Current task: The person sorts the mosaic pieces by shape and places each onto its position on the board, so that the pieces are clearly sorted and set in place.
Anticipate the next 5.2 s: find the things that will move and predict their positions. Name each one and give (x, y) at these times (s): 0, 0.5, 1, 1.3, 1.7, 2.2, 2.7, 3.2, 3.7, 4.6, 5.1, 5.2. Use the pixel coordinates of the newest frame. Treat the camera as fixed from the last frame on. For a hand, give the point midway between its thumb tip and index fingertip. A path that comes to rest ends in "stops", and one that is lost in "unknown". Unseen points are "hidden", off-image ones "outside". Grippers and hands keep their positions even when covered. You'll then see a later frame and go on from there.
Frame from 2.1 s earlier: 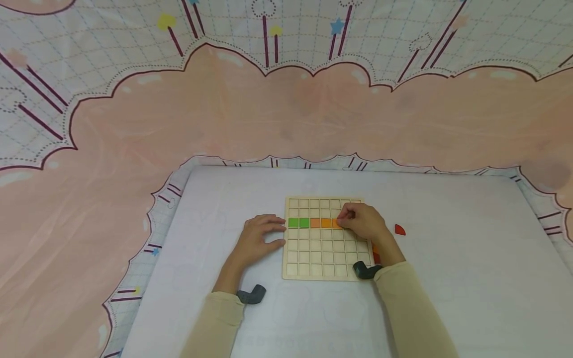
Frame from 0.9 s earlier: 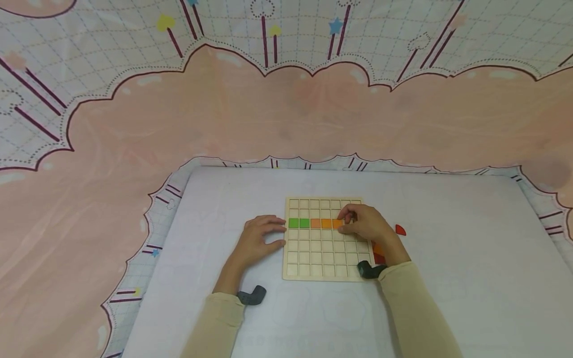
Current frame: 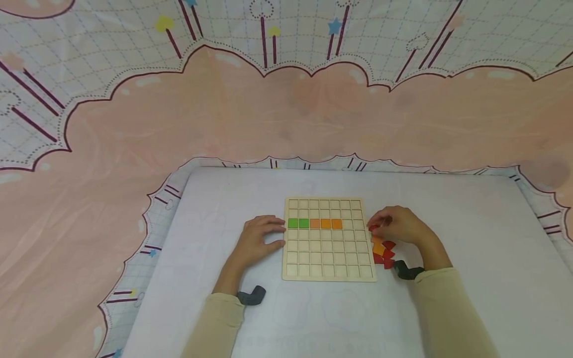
peach square tile: (377, 241) (377, 241) (377, 237) (377, 235) (377, 235) (380, 235) (382, 235) (374, 228) (355, 225) (348, 224) stops
right hand: (364, 229) (370, 238) (371, 236) (371, 234) (371, 235) (374, 235) (374, 235) (370, 226) (349, 220) (342, 220) stops

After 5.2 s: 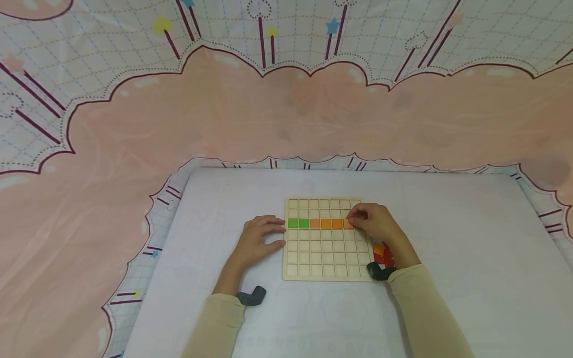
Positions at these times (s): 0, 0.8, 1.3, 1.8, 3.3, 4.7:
orange square tile: (379, 250) (379, 250) (379, 250) (379, 250) (377, 234) (370, 227)
right hand: (343, 220) (343, 224) (344, 224) (357, 224) (369, 235) (362, 229)

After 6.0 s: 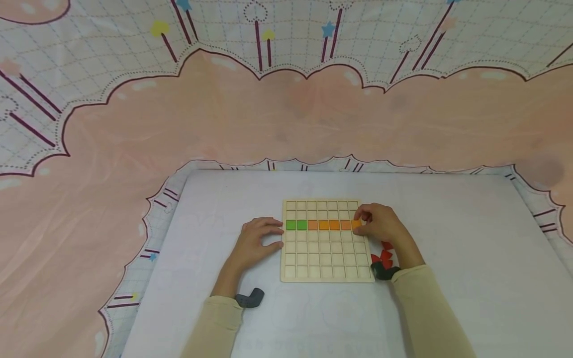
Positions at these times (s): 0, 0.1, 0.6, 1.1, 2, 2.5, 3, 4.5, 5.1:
red quarter-circle tile: (372, 220) (372, 220) (372, 220) (372, 220) (372, 220) (370, 219) (359, 217) (291, 234) (291, 235)
right hand: (349, 226) (349, 226) (352, 224) (355, 224) (369, 219) (368, 221) (355, 218) (287, 235) (287, 236)

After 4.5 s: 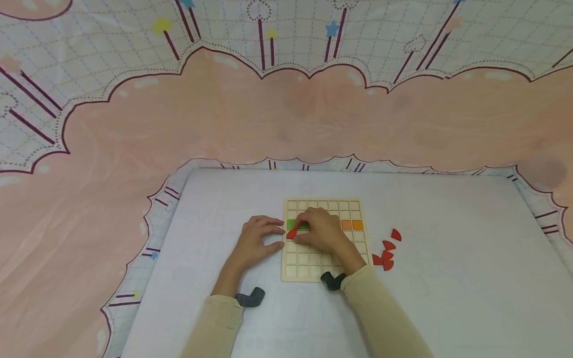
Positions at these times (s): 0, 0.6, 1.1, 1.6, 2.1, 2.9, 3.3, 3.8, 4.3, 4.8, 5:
right hand: (288, 235) (288, 236) (289, 235) (289, 235) (292, 237) (324, 225) (360, 224) (384, 229) (386, 237) stops

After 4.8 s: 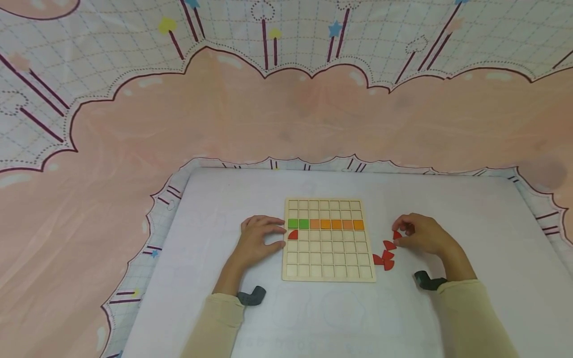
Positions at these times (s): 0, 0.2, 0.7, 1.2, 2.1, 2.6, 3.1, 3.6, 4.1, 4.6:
red quarter-circle tile: (397, 235) (399, 233) (382, 230) (344, 224) (305, 231) stops
right hand: (387, 237) (388, 237) (371, 229) (336, 225) (301, 228) (300, 233) (300, 235) (301, 235) (302, 235) (322, 232)

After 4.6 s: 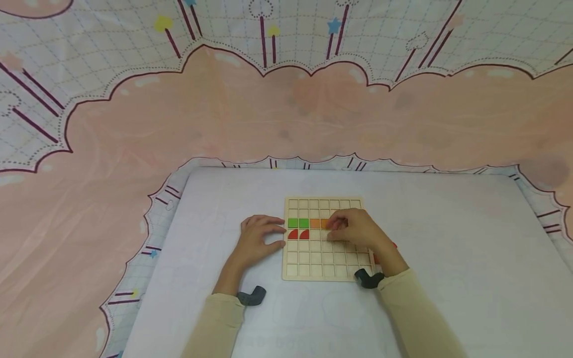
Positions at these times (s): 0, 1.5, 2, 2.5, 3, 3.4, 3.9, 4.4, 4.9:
red quarter-circle tile: hidden (387, 245) (385, 245) (384, 235) (382, 234) (374, 232) (350, 228) (327, 227) (315, 230)
right hand: (322, 232) (382, 245) (379, 243) (378, 236) (377, 236) (367, 235) (345, 224) (324, 225) (312, 226)

